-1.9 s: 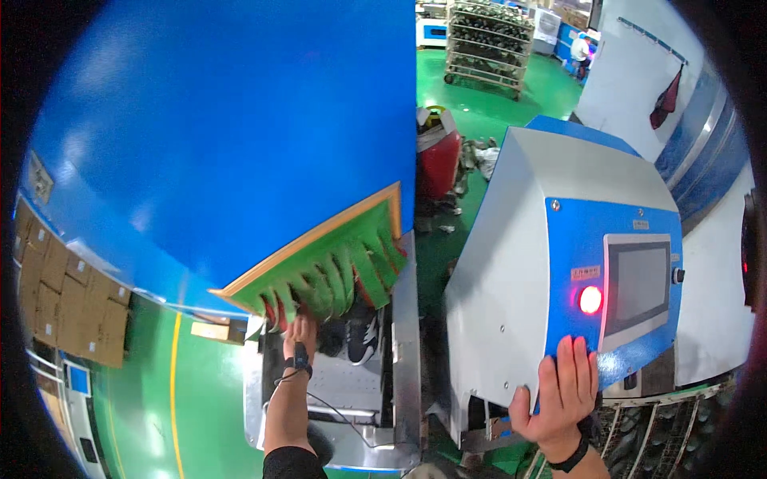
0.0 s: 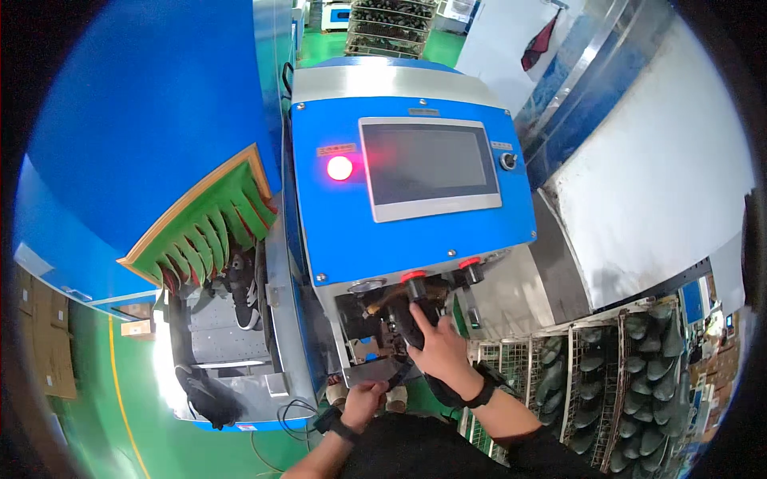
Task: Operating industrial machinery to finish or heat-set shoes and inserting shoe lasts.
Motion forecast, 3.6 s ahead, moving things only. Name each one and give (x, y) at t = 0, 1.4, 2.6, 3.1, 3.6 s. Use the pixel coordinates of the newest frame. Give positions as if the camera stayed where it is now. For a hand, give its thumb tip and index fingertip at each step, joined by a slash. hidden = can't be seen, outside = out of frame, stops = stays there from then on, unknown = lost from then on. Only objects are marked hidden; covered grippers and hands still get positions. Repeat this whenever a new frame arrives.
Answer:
black and white sneaker: (211, 396) (211, 396) (211, 396) (211, 396) (192, 400)
black and white sneaker: (431, 353) hidden hidden (365, 424) (210, 382)
left hand: (384, 383)/(385, 395) (372, 388)/(375, 400) (446, 400)/(439, 395) (335, 429)/(327, 415) (241, 410)/(230, 405)
right hand: (411, 349)/(416, 307) (412, 377)/(410, 352) outside (551, 471)/(555, 477) (468, 382)/(472, 367)

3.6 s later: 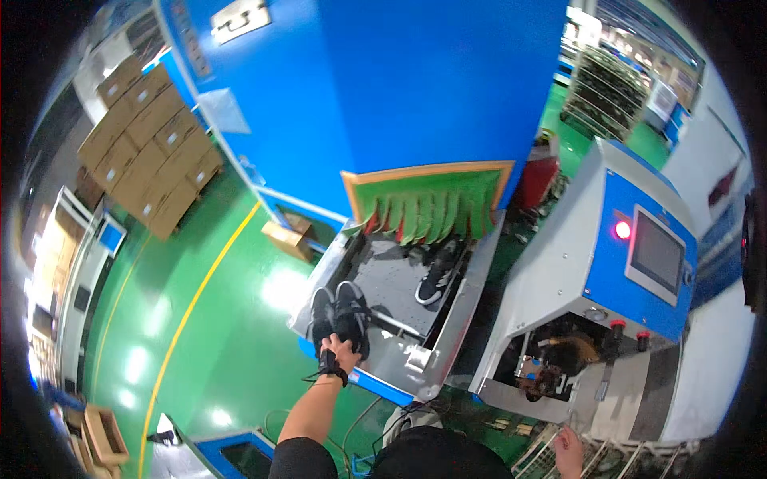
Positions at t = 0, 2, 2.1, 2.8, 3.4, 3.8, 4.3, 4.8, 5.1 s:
black and white sneaker: (439, 272) hidden hidden (537, 361) (566, 435) (572, 399) (557, 385) (567, 387) (505, 443)
left hand: (358, 357)/(350, 347) (430, 272)/(422, 262) (438, 275)/(431, 265) (517, 374)/(518, 369) (517, 399)/(523, 413) (492, 403)/(492, 412) (484, 390)/(484, 400) (516, 399)/(515, 411) (508, 410)/(500, 428)
right hand: (561, 438)/(568, 430) (551, 292)/(567, 277) (552, 291)/(570, 274) (567, 419)/(620, 376) (589, 435)/(592, 403) (567, 393)/(593, 359) (553, 374)/(583, 346) (537, 413)/(569, 389) (526, 453)/(552, 428)

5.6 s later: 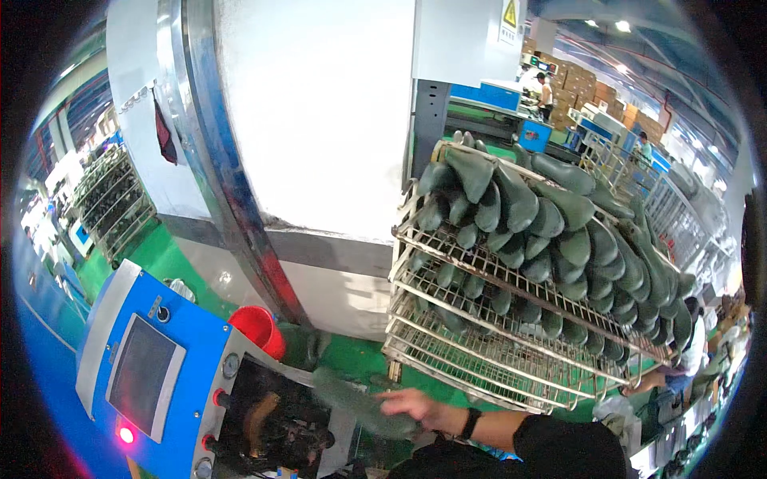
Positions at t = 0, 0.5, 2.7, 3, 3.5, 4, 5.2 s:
black and white sneaker: (376, 471) (375, 462) hidden outside stops
black and white sneaker: hidden hidden outside (386, 457) (324, 423) (312, 432) outside
green shoe last: (363, 405) (436, 257) hidden hidden hidden hidden hidden
green shoe last: hidden hidden hidden (335, 476) hidden hidden (309, 450)
left hand: outside (370, 463)/(360, 469) outside outside outside (322, 472)/(327, 470) outside
right hand: (383, 409)/(372, 403) (445, 255)/(434, 256) outside (357, 446)/(360, 462) (306, 433)/(276, 396) (295, 431)/(266, 403) (316, 457)/(309, 440)

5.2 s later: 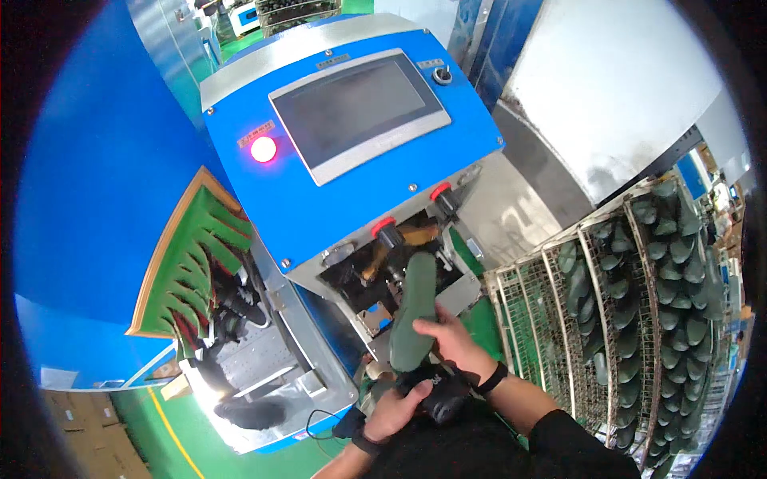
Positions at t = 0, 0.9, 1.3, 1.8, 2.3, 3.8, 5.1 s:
black and white sneaker: (251, 413) hidden hidden (232, 423) outside hidden hidden
black and white sneaker: (436, 393) (485, 338) (387, 379) (244, 405) outside hidden hidden
black and white sneaker: (243, 302) (243, 302) (243, 302) (243, 302) (243, 302) (255, 301) (279, 363)
green shoe last: (415, 311) (608, 304) hidden hidden hidden hidden hidden
left hand: (423, 382)/(420, 383) (477, 347)/(460, 352) (356, 403)/(349, 390) (280, 417)/(272, 422) outside (241, 301)/(238, 309) (280, 376)/(285, 369)
right hand: (423, 322)/(418, 301) (613, 319)/(601, 308) (608, 283)/(608, 285) (490, 271)/(486, 271) (410, 314)/(410, 317) (310, 261)/(302, 242) (395, 384)/(383, 356)

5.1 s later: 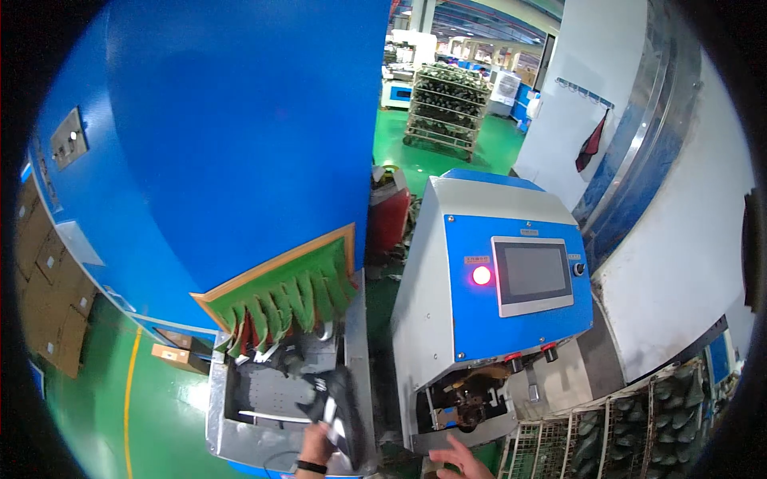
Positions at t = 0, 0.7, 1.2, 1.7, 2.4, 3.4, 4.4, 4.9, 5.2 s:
black and white sneaker: (340, 414) (513, 445) (522, 416) (491, 415) (477, 472) (449, 459) (249, 433) stops
black and white sneaker: hidden hidden hidden hidden hidden hidden (285, 370) (321, 370) (403, 438)
green shoe last: (319, 384) hidden hidden hidden (489, 421) hidden hidden hidden hidden
green shoe last: hidden hidden hidden hidden hidden hidden hidden (323, 361) (363, 394)
left hand: (325, 423)/(331, 420) (465, 456)/(460, 464) (437, 448)/(443, 457) (414, 454)/(419, 462) (452, 451)/(462, 462) (444, 461)/(435, 462) (294, 392)/(278, 392) (301, 381)/(305, 389) (341, 457)/(360, 470)
right hand: (444, 469)/(443, 446) (505, 447)/(508, 409) (507, 414)/(519, 377) (479, 403)/(498, 370) outside/(484, 466) (616, 476)/(614, 473) (456, 351)/(475, 315) (452, 352)/(472, 319) (426, 459)/(453, 389)

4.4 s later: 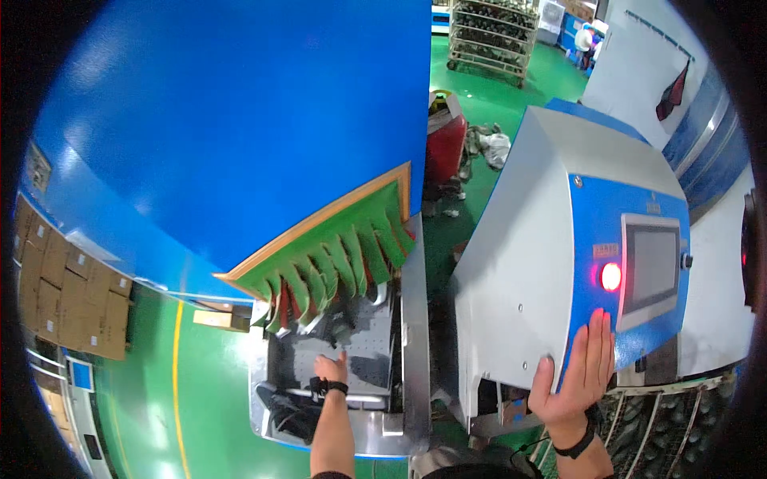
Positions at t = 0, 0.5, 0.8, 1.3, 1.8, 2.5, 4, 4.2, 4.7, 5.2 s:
black and white sneaker: (336, 332) (378, 340) (473, 454) (552, 471) (585, 423) (558, 396) (496, 473) (491, 471) (474, 467) (454, 461)
green shoe last: hidden (380, 330) (426, 374) (520, 452) hidden hidden (544, 410) (555, 418) outside hidden
left hand: (346, 356)/(328, 357) (354, 355)/(359, 363) (399, 467)/(418, 478) outside/(515, 464) (520, 450)/(514, 465) (504, 422)/(507, 432) (495, 446)/(493, 455) (492, 444)/(491, 452) (525, 453)/(510, 454) outside/(410, 460)
right hand: (555, 361)/(589, 322) (550, 362)/(584, 325) outside/(543, 411) (569, 461)/(551, 459) (574, 424)/(599, 383) (546, 402)/(575, 370) (541, 443)/(547, 423) (557, 439)/(553, 413) outside outside

